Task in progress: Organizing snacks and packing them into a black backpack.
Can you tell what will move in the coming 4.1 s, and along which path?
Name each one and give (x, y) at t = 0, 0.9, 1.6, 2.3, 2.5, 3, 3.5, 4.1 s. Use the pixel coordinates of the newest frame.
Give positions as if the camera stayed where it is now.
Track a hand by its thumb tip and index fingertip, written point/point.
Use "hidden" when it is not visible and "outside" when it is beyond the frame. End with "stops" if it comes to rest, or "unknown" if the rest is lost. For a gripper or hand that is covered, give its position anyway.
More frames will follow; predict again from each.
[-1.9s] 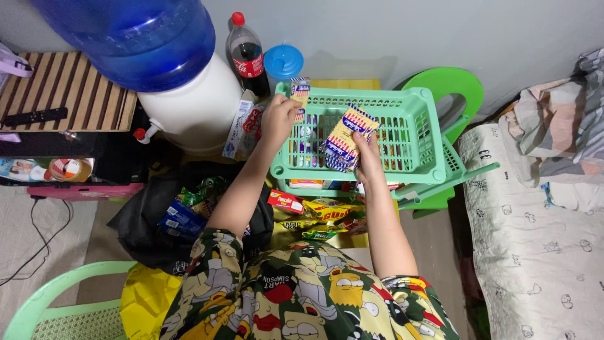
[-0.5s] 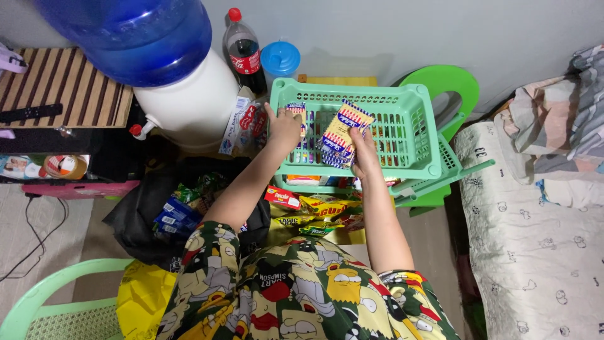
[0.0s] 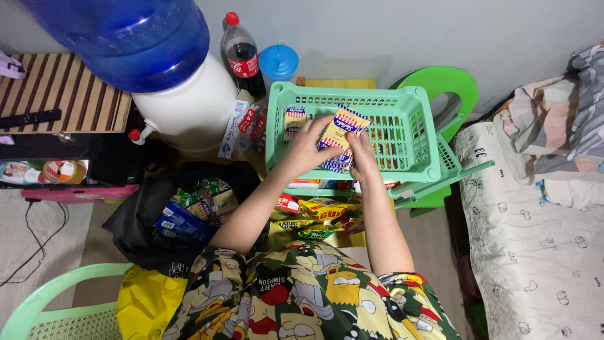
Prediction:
stack of SkyFlakes cracker packets: (342, 137) (337, 152) (340, 139) (338, 139) (339, 139) (339, 140) (340, 140) (332, 159)
SkyFlakes cracker packet: hidden (322, 136) (300, 117) (296, 113) stops
left hand: (341, 151)/(331, 116) (321, 148)/(328, 117) (278, 113)/(282, 109) (299, 126)/(289, 116) (300, 132)/(292, 125) (301, 139)/(309, 130) (318, 134)/(324, 116) (330, 141)/(334, 120)
right hand: (351, 131)/(349, 125) (347, 133)/(339, 130) (354, 128)/(347, 127) (353, 128)/(346, 126) (353, 129)/(346, 126) (353, 130)/(347, 126) (355, 129)/(346, 126) (343, 136)/(336, 128)

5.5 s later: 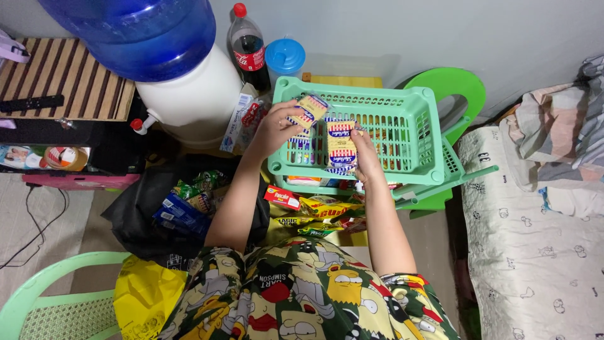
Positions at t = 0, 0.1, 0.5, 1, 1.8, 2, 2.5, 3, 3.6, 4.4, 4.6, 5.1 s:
stack of SkyFlakes cracker packets: (342, 144) (341, 144) (342, 145) (340, 145) (345, 146) (346, 145) (342, 149) (347, 158) (349, 160) (347, 149) (347, 148) (342, 148)
SkyFlakes cracker packet: hidden hidden hidden hidden hidden hidden hidden (340, 149) (341, 136) (301, 112) stops
left hand: (300, 128)/(302, 114) (299, 125)/(300, 112) (307, 134)/(303, 123) (298, 135)/(299, 127) (310, 149)/(325, 117) (313, 148)/(331, 118) (319, 144)/(344, 129) (325, 160)/(330, 141) (330, 164)/(329, 144) (310, 132)/(300, 113) (306, 129)/(298, 114) (327, 138)/(330, 126)

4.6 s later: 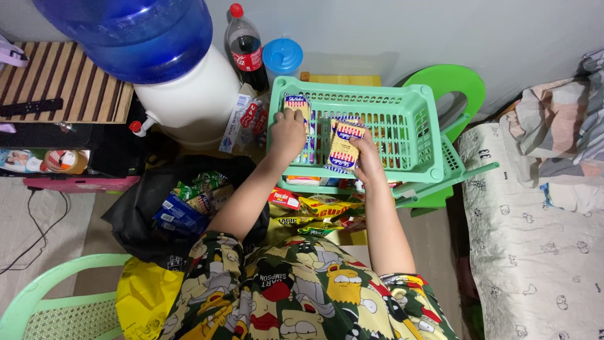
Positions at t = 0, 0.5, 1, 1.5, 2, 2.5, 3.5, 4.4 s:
stack of SkyFlakes cracker packets: (344, 146) (340, 146) (341, 147) (346, 139) (344, 140) (346, 141) (298, 102) (296, 99)
SkyFlakes cracker packet: hidden hidden (339, 142) (301, 106) (297, 113) (299, 114) hidden hidden
left hand: (303, 127)/(296, 112) (324, 136)/(327, 124) (329, 151)/(331, 128) (293, 118)/(291, 98) (289, 121)/(287, 108) (331, 142)/(329, 128) (293, 113)/(286, 96) (304, 128)/(301, 97)
right hand: (353, 140)/(356, 120) (346, 138)/(355, 119) (345, 137)/(358, 118) (351, 137)/(362, 117) (350, 137)/(361, 117) (351, 137)/(362, 117) (307, 108)/(311, 97) (305, 104)/(306, 94)

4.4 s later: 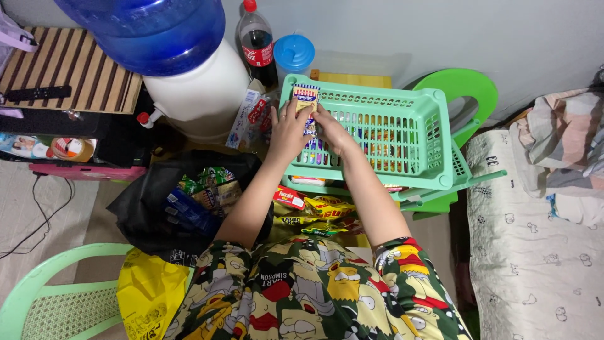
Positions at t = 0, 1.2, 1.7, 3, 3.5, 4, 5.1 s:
bunch of SkyFlakes cracker packets: hidden (233, 214) (224, 217) (224, 208) (247, 206) (249, 202) (244, 204)
SkyFlakes cracker packet: hidden hidden hidden (205, 188) (205, 188) (217, 184) (235, 210)
left hand: (311, 137)/(310, 106) (238, 166)/(237, 160) (235, 199)/(229, 181) (226, 217)/(222, 210) (223, 214)/(219, 194) (228, 194)/(217, 175) (228, 228)/(225, 215)
right hand: (314, 112)/(315, 102) (299, 123)/(293, 119) (232, 229)/(222, 222) (237, 204)/(238, 191) (257, 204)/(249, 194) (260, 200)/(257, 193) (245, 206)/(249, 193)

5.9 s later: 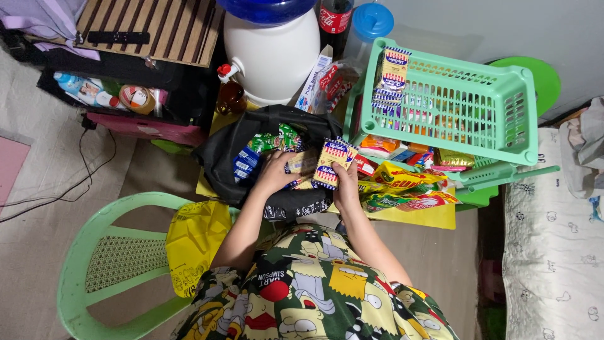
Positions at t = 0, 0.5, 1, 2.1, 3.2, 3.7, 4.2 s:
SkyFlakes cracker packet: (301, 163) (286, 145) (314, 158) hidden hidden hidden hidden
left hand: (297, 177)/(294, 153) (272, 150)/(278, 149) (297, 163)/(304, 157) (307, 136)/(305, 132) (298, 170)/(295, 152) (302, 161)/(304, 152) (315, 193)/(311, 175)
right hand: (335, 163)/(340, 152) (333, 164)/(339, 151) (335, 161)/(338, 153) (335, 160)/(343, 149) (332, 161)/(338, 151) (342, 163)/(351, 149) (344, 163)/(354, 150)

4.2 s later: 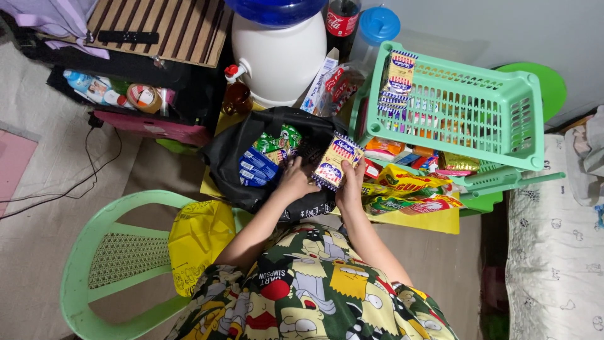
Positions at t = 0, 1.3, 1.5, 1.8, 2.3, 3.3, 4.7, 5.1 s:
bunch of SkyFlakes cracker packets: (337, 161) (328, 162) (330, 164) (325, 168) (332, 165) (334, 166) (342, 158) (388, 154)
SkyFlakes cracker packet: hidden (294, 155) (308, 162) (322, 167) hidden hidden hidden hidden
SkyFlakes cracker packet: hidden hidden hidden hidden hidden hidden (316, 145) (366, 137)
left hand: (318, 191)/(313, 174) (286, 146)/(286, 143) (303, 153)/(300, 150) (317, 159)/(312, 156) (313, 187)/(307, 166) (299, 175)/(299, 157) (307, 146)/(306, 141) (360, 139)/(358, 132)
right hand: (346, 161)/(357, 149) (334, 162)/(348, 148) (329, 164)/(346, 150) (333, 165)/(349, 151) (342, 163)/(354, 149) (344, 163)/(356, 150) (343, 161)/(369, 145) (395, 154)/(415, 139)

